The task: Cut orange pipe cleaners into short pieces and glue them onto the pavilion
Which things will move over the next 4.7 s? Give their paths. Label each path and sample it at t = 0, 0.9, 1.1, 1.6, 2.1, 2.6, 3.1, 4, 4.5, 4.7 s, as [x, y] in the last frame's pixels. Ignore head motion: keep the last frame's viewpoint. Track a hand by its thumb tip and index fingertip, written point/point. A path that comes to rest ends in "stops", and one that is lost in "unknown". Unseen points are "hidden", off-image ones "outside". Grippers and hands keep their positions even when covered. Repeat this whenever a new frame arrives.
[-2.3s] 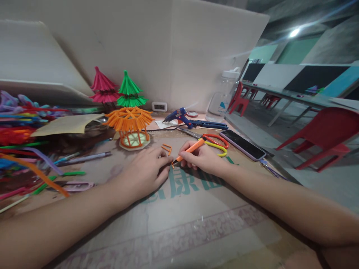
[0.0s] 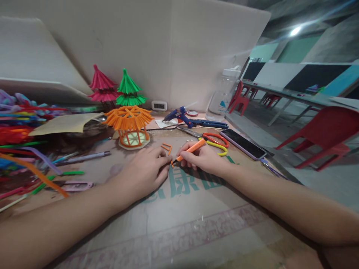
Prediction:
orange marker pen: [190, 150] [190, 150] [190, 149] [190, 149] [208, 134] [191, 150] [192, 146] [187, 139] [185, 157] [187, 154]
short orange stick: [172, 164] [172, 164] [172, 164] [172, 164] hidden hidden hidden [170, 142] stops
short pale wooden stick, tinted orange: hidden hidden hidden hidden [183, 150] [183, 150] [183, 150] [183, 150] [177, 158] [175, 161]
left hand: [168, 166]/[172, 164] [168, 166]/[173, 163] [168, 166]/[172, 164] [167, 165]/[172, 164] [167, 164]/[173, 147] [170, 167]/[175, 160] [169, 167]/[174, 162] [167, 168]/[168, 166] [170, 168]/[176, 159] [171, 168]/[174, 160]
right hand: [178, 155]/[179, 157] [177, 155]/[178, 158] [177, 153]/[179, 156] [178, 153]/[179, 155] [195, 131]/[190, 129] [184, 157]/[183, 151] [185, 153]/[184, 146] [178, 145]/[179, 141] [177, 165]/[175, 159] [176, 168]/[177, 154]

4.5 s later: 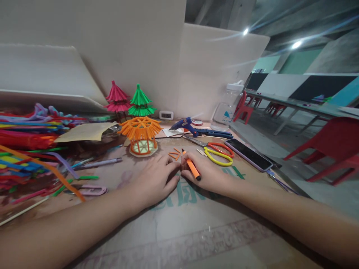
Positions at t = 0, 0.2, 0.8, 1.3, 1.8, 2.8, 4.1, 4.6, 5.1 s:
orange marker pen: [192, 166] [194, 163] [196, 158] [203, 156] stops
left hand: [178, 175]/[183, 168] [178, 176]/[181, 168] [178, 175]/[180, 169] [179, 177]/[185, 175] [179, 177]/[186, 175] [180, 178]/[185, 177] stops
right hand: [184, 173]/[183, 167] [183, 176]/[184, 163] [190, 165]/[186, 155] [189, 156]/[193, 157] [188, 154]/[193, 159] [189, 154]/[194, 158] [188, 155]/[194, 158] [189, 157]/[194, 160] [189, 154]/[194, 158]

